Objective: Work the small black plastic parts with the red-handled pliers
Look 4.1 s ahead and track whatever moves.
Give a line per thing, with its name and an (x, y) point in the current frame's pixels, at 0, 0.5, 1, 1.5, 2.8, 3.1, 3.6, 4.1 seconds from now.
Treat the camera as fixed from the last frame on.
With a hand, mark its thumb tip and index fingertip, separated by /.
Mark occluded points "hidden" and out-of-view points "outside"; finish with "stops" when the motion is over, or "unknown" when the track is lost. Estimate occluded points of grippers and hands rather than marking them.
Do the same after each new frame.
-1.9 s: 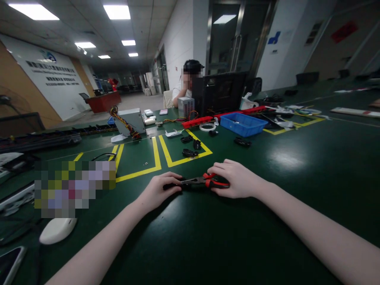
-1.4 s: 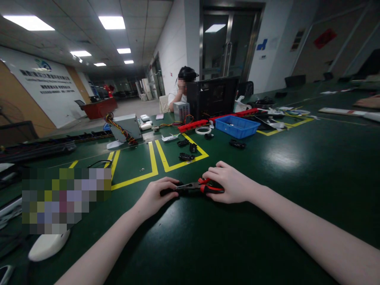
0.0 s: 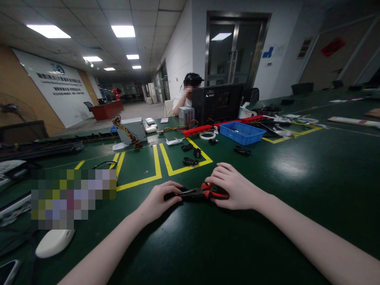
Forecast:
red-handled needle-nose pliers: (205, 192) (205, 191) (201, 192) (202, 191) (204, 189) (206, 184) (205, 187) (207, 188)
left hand: (180, 197)/(184, 196) (180, 198)/(184, 196) (180, 199)/(184, 194) (124, 170)/(116, 157) (112, 181)/(105, 168) (124, 179)/(118, 160) (112, 183)/(101, 165) (130, 180)/(122, 157)
right hand: (213, 199)/(206, 185) (213, 199)/(206, 185) (210, 201)/(202, 186) (211, 200)/(203, 184) (211, 196)/(204, 179) (214, 191)/(206, 174) (213, 194)/(204, 177) (214, 193)/(205, 178)

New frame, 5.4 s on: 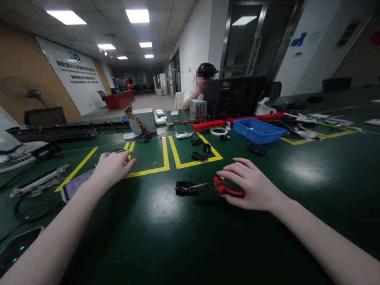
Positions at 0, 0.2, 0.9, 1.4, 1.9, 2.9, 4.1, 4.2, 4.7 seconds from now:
left hand: (139, 160)/(135, 156) (178, 182)/(182, 170) (188, 194)/(192, 190) stops

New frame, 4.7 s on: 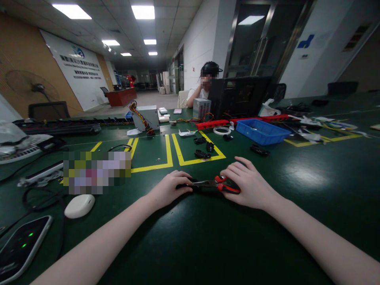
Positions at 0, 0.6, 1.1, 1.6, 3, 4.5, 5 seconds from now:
small black bundled cable: (188, 185) (189, 183) (189, 178) (188, 176) (187, 185) (187, 186) (187, 188)
left hand: (191, 190)/(194, 187) (191, 189)/(194, 188) (190, 185)/(192, 181) (189, 181)/(191, 179) (193, 188)/(193, 186) (192, 191)/(193, 188) (192, 193)/(197, 179)

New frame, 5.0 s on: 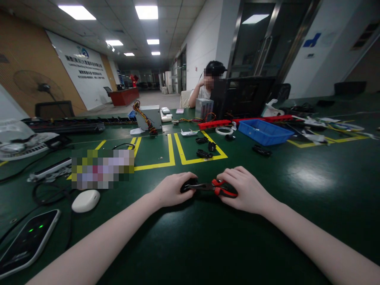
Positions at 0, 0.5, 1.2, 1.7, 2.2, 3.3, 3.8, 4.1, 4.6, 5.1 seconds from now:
red-handled needle-nose pliers: (214, 187) (218, 182) (215, 186) (213, 185) (212, 184) (216, 182) (222, 174) (221, 173) (229, 176) (229, 176)
left hand: (194, 191)/(198, 178) (194, 197)/(199, 167) (201, 205)/(196, 179) (200, 199)/(195, 180) (200, 197)/(195, 178) (199, 197)/(201, 169) (196, 198)/(199, 169) (192, 195)/(195, 182) (195, 195)/(201, 188) (196, 195)/(200, 181)
right hand: (221, 193)/(218, 181) (225, 187)/(221, 177) (222, 192)/(218, 181) (220, 190)/(216, 178) (220, 190)/(215, 177) (222, 187)/(218, 175) (226, 181)/(224, 169) (223, 181)/(223, 166) (206, 187)/(197, 185) (207, 188)/(198, 188)

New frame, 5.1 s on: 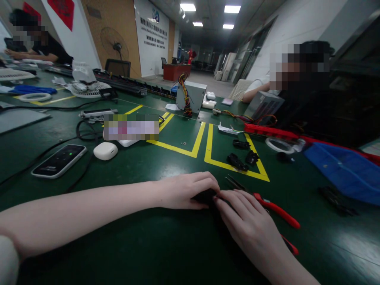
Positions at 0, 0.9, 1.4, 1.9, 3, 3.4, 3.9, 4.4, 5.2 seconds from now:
left hand: (207, 208)/(220, 195) (204, 209)/(232, 192) (205, 210)/(232, 191) (206, 207)/(224, 195) (207, 207)/(218, 198) (206, 207)/(217, 199) (206, 206)/(217, 199) (211, 210)/(215, 202) (207, 207)/(213, 201)
right hand: (227, 208)/(213, 200) (220, 206)/(213, 197) (223, 208)/(214, 204) (226, 205)/(217, 200) (223, 203)/(213, 195) (224, 203)/(218, 199) (223, 202)/(221, 203) (222, 203)/(217, 201) (228, 201)/(223, 196)

